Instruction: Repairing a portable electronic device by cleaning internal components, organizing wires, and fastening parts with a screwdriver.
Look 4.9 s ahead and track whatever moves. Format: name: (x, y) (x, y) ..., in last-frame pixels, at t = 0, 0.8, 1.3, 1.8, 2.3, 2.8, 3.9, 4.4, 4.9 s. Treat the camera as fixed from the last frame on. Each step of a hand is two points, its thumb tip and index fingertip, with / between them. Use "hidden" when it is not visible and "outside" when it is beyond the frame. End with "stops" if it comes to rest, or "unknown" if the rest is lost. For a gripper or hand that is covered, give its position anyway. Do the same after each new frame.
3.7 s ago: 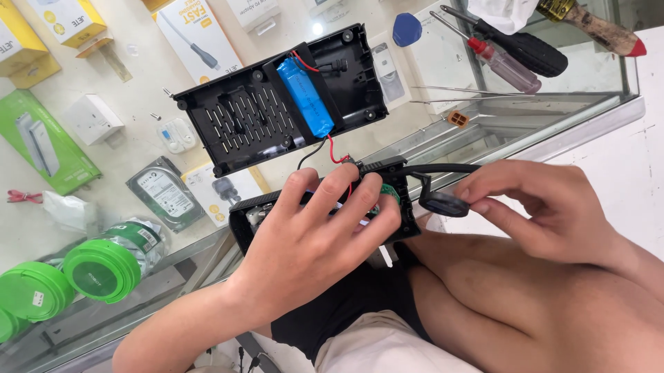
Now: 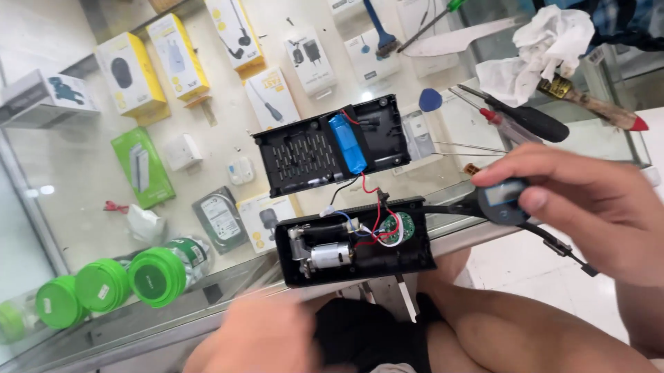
round black display cover with buttons: (505, 201) (459, 233) (456, 237) (461, 238) (453, 235) (447, 239) (458, 229) (450, 248) (446, 245)
round green circuit board: (395, 228) (393, 213) (392, 232) (392, 231) (383, 234) (388, 230) stops
left hand: (398, 329)/(365, 324) (391, 217)/(397, 211) (381, 242)/(397, 217) (378, 237)/(394, 220) (373, 247)/(387, 224) (382, 238)/(391, 218) (393, 240)/(392, 221) stops
right hand: (528, 193)/(485, 184) (467, 260)/(457, 212) (462, 258)/(461, 218) (466, 262)/(470, 219) (457, 253)/(452, 217) (457, 256)/(446, 218) (468, 245)/(443, 217) (459, 249)/(450, 247) (464, 252)/(451, 256)

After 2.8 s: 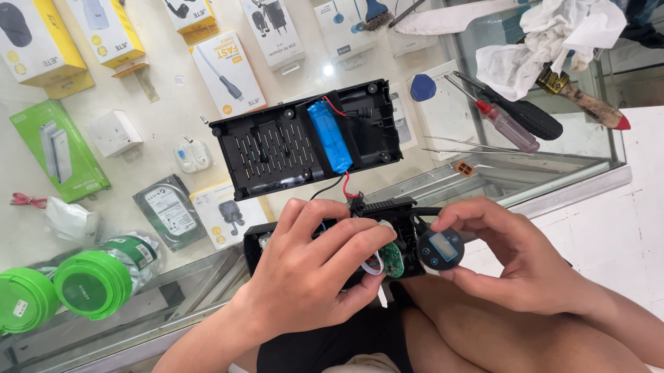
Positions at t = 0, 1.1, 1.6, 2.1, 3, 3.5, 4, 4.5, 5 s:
round black display cover with buttons: (440, 249) (456, 242) (451, 267) (443, 260) (408, 251) (408, 248) (410, 248) (408, 248) (404, 248)
round green circuit board: (391, 260) (394, 259) (393, 260) (393, 260) (394, 256) (393, 255) (400, 252) stops
left hand: (374, 257)/(386, 235) (387, 259)/(386, 237) (386, 262)/(386, 237) (385, 263)/(386, 236) (385, 256)/(387, 238) (381, 254)/(384, 243) (368, 252)/(385, 237) (365, 252)/(391, 241) (379, 254)/(400, 247)
right hand: (449, 267)/(439, 226) (469, 262)/(439, 227) (460, 267)/(450, 266) (464, 270)/(449, 273) (417, 259)/(419, 255) (416, 267)/(399, 222) (416, 266)/(400, 225) (414, 266)/(397, 226) (410, 267)/(390, 228)

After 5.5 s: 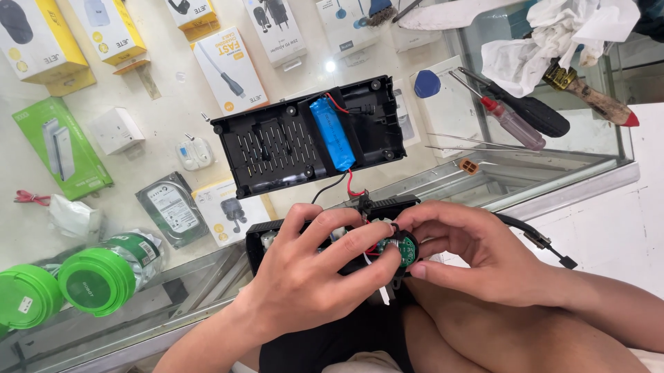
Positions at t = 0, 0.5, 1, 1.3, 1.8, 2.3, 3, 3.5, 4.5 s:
round green circuit board: (403, 251) (400, 247) (393, 248) (392, 249) (396, 245) (396, 250) (393, 250) (389, 251) (389, 246)
left hand: (380, 249)/(388, 258) (375, 245)/(382, 242) (361, 237)/(366, 240) (356, 233)/(364, 243) (366, 235)/(368, 245) (363, 246)/(370, 245) (363, 239)/(364, 245) (362, 242)/(364, 242) (353, 248)/(360, 250)
right hand: (413, 269)/(396, 227) (412, 255)/(395, 227) (412, 258)/(396, 227) (411, 257)/(392, 226) (412, 261)/(392, 224) (412, 266)/(391, 227) (409, 259)/(388, 230) (409, 261)/(385, 228) (409, 254)/(390, 229)

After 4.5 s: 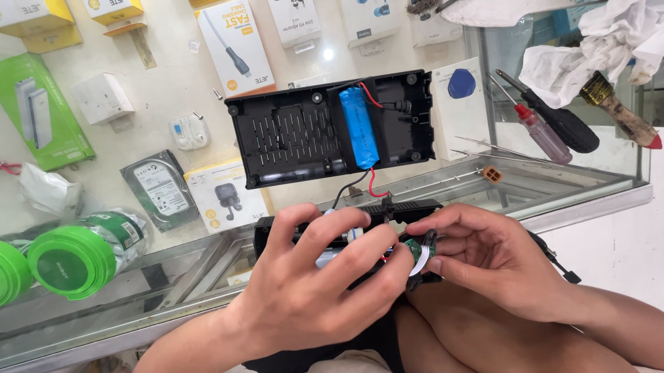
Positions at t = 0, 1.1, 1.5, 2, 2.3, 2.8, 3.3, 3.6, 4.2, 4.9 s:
round green circuit board: (418, 254) (408, 254) (411, 252) (434, 247) (440, 241) (428, 259) (430, 256) stops
left hand: (392, 257)/(397, 259) (399, 285)/(356, 303) (392, 274)/(404, 275) (421, 264)/(429, 260) (436, 256)/(445, 245) (420, 277)/(423, 282) (411, 266)/(413, 260) (409, 264)/(414, 261) (410, 261)/(411, 264) (404, 256)/(419, 253)
right hand: (429, 262)/(411, 234) (423, 261)/(406, 232) (427, 257)/(403, 232) (442, 258)/(416, 240) (450, 259)/(418, 236) (447, 263)/(415, 243) stops

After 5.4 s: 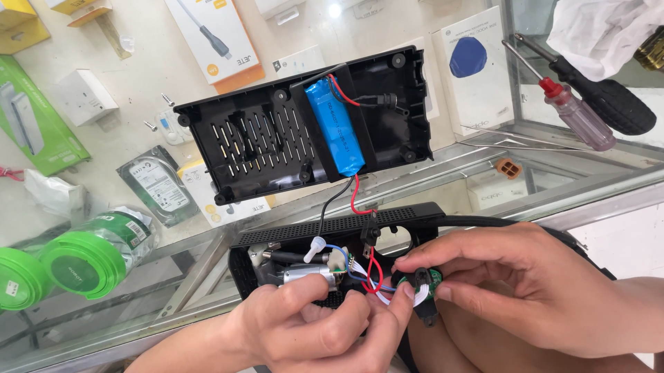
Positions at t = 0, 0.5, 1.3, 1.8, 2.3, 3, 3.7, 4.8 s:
round black display cover with buttons: (422, 285) (422, 287) (420, 290) (419, 289) (419, 288) (417, 288) (421, 287) (416, 297)
round green circuit board: (419, 285) (418, 286) (416, 289) (416, 289) (415, 288) (415, 288) (419, 289) (416, 301)
left hand: (384, 295)/(406, 289) (382, 296)/(404, 289) (384, 300)/(404, 307) (391, 301)/(400, 307) (384, 303)/(401, 304) (382, 312)/(400, 301) (396, 308)/(428, 305) (417, 320)/(401, 325)
right hand: (443, 287)/(398, 267) (442, 288)/(397, 268) (442, 290)/(396, 270) (439, 290)/(395, 271) (440, 289)/(394, 270) (437, 292)/(391, 272) (441, 296)/(395, 277) (439, 308)/(396, 280)

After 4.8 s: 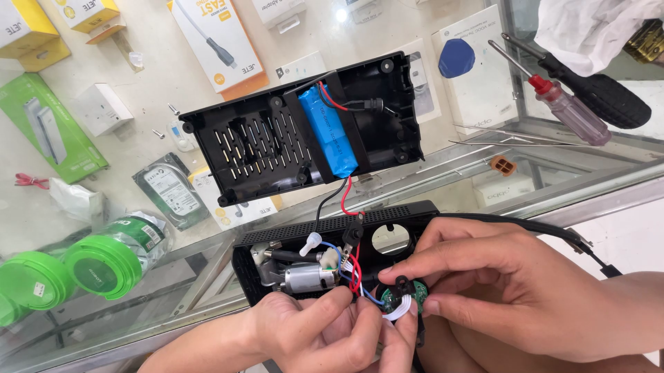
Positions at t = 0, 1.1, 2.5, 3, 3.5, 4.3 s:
round green circuit board: (404, 296) (411, 305) (404, 306) (401, 302) (399, 301) (388, 301)
left hand: (407, 315)/(390, 320) (394, 311)/(404, 314) (390, 317)/(402, 316) (395, 316)/(399, 312) (393, 316)/(396, 313) (371, 326)/(392, 316)
right hand: (425, 302)/(382, 276) (538, 150)/(535, 133) (469, 262)/(459, 256) (463, 334)/(429, 311) (470, 350)/(443, 301) (452, 351)/(419, 305)

